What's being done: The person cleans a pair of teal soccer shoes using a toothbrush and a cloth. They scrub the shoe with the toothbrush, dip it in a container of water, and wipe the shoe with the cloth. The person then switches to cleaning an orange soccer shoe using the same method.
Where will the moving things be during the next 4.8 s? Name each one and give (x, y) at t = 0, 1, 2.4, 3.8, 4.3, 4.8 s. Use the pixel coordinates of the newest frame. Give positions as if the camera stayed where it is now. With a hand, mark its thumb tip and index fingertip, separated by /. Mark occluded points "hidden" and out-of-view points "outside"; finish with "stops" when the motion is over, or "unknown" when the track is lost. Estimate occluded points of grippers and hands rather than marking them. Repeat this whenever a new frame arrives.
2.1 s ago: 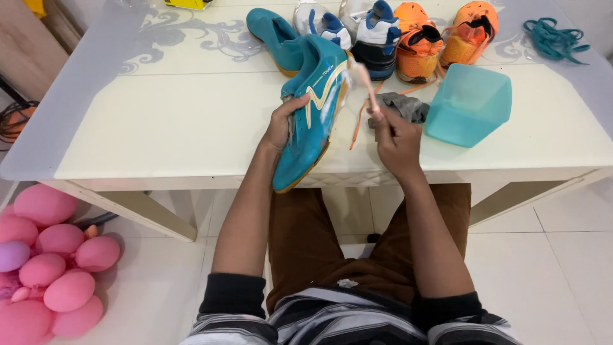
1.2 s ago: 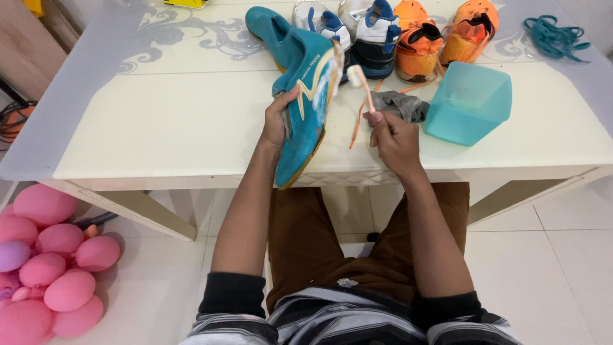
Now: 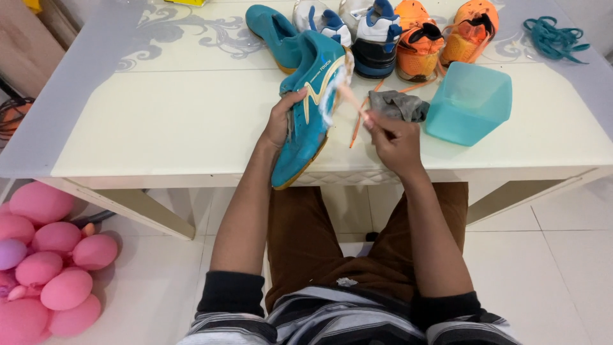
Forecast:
peach toothbrush: (356, 105) (355, 110) (353, 113) (355, 113) (364, 97) (388, 79)
left hand: (308, 87)/(320, 82) (308, 90)/(323, 84) (312, 90)/(325, 87) (296, 80)/(319, 80) (299, 76)/(325, 80) (301, 80)/(323, 83)
right hand: (365, 121)/(364, 114) (363, 121)/(360, 118) (360, 125)/(360, 116) (362, 121)/(358, 122) (369, 110)/(364, 108) (391, 99)/(377, 103)

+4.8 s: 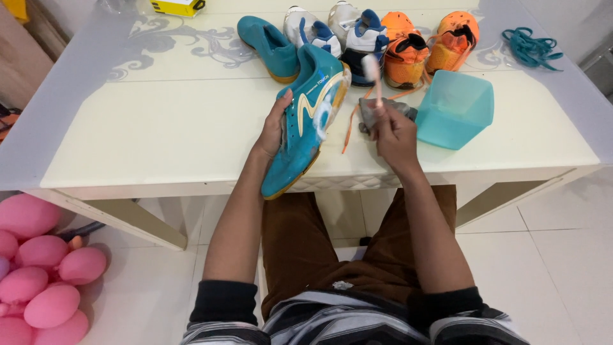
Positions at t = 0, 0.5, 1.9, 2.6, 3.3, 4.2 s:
peach toothbrush: (377, 86) (360, 99) (358, 100) (500, 96) (469, 113) (403, 91)
right hand: (381, 106)/(367, 109) (370, 115)/(360, 113) (367, 115)/(363, 108) (534, 111)/(513, 96) (497, 94)/(470, 105) (430, 121)/(422, 108)

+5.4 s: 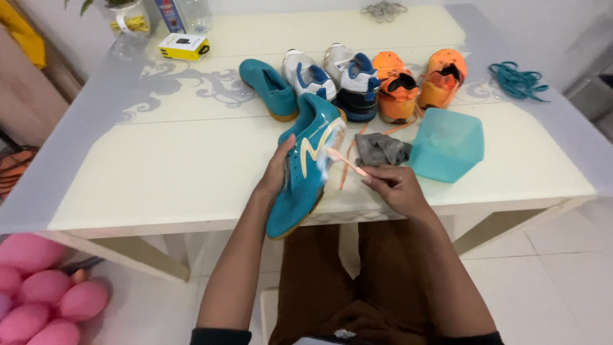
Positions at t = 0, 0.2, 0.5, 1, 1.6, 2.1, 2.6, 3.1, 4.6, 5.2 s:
peach toothbrush: (351, 165) (360, 151) (358, 158) (358, 147) (366, 139) (370, 144) (364, 149) (357, 159) (356, 140) (350, 157)
left hand: (305, 138)/(315, 132) (308, 132)/(316, 128) (302, 129)/(321, 136) (298, 123)/(321, 131) (306, 136)/(325, 144) (306, 133)/(322, 145) (299, 133)/(317, 136) (299, 136)/(316, 136) (295, 138)/(314, 137) (295, 131)/(317, 133)
right hand: (363, 178)/(361, 167) (369, 168)/(367, 162) (369, 175)/(367, 164) (370, 165)/(367, 159) (376, 159)/(374, 153) (378, 164)/(379, 158) (376, 169)/(373, 162) (370, 175)/(369, 165) (365, 160)/(359, 155) (358, 167)/(358, 184)

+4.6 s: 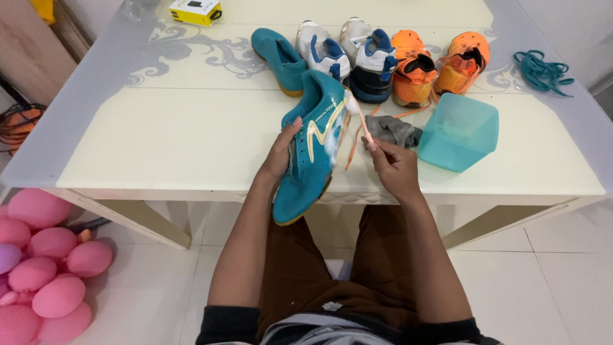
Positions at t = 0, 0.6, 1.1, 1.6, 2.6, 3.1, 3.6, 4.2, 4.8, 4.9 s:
peach toothbrush: (363, 123) (356, 139) (355, 141) (356, 138) (348, 152) (348, 155) (369, 119) (349, 150) (365, 125) (366, 123)
left hand: (301, 116)/(320, 117) (301, 109)/(323, 113) (299, 117)/(316, 116) (302, 112)/(323, 113) (295, 112)/(313, 113) (291, 109)/(309, 110) (297, 114)/(313, 116) stops
right hand: (371, 143)/(365, 139) (363, 150)/(362, 167) (362, 156)/(360, 149) (364, 150)/(358, 152) (362, 163)/(357, 160) (360, 165)/(356, 159) (377, 140)/(369, 136) (360, 163)/(357, 156) (372, 147)/(372, 141) (373, 146)/(374, 139)

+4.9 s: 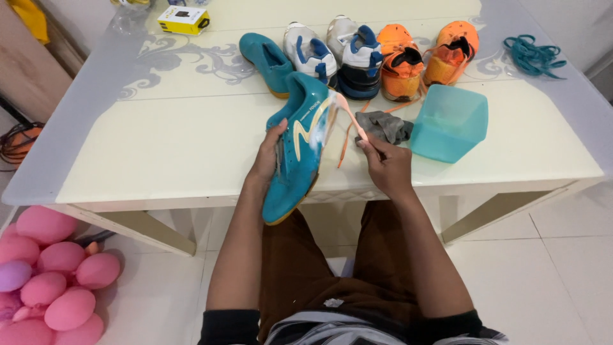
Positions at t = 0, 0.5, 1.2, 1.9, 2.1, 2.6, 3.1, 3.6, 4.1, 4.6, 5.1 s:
peach toothbrush: (354, 120) (347, 123) (350, 120) (356, 114) (349, 123) (355, 118) (347, 129) (345, 133) (338, 147) (337, 151) (350, 123)
right hand: (363, 142)/(363, 135) (361, 145)/(353, 142) (361, 145)/(358, 129) (369, 139)/(360, 126) (363, 147)/(356, 134) (363, 141)/(367, 129) (357, 148)/(360, 137) (354, 149)/(352, 141) (350, 158)/(349, 150) (348, 161)/(344, 157) (360, 144)/(361, 134)

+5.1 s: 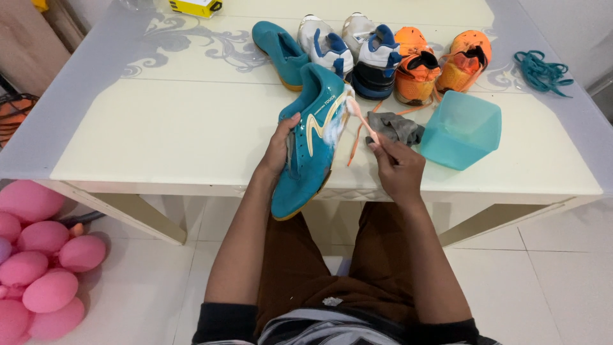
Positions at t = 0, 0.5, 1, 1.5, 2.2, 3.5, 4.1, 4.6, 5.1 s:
peach toothbrush: (365, 122) (361, 126) (491, 123) (476, 141) (481, 138) (347, 140) (363, 128) (360, 127) (351, 147)
left hand: (299, 113)/(316, 114) (300, 112)/(318, 113) (308, 111)/(330, 118) (303, 115)/(323, 111) (304, 115)/(323, 109) (308, 113)/(320, 134) (319, 115)/(330, 133) (317, 110)/(326, 132) (308, 106)/(324, 121)
right hand: (373, 144)/(375, 134) (375, 148)/(367, 142) (502, 159)/(511, 150) (503, 142)/(485, 142) (514, 118)/(490, 127) (355, 149)/(356, 145) (373, 142)/(378, 151) (372, 140)/(368, 152) (362, 155)/(363, 156)

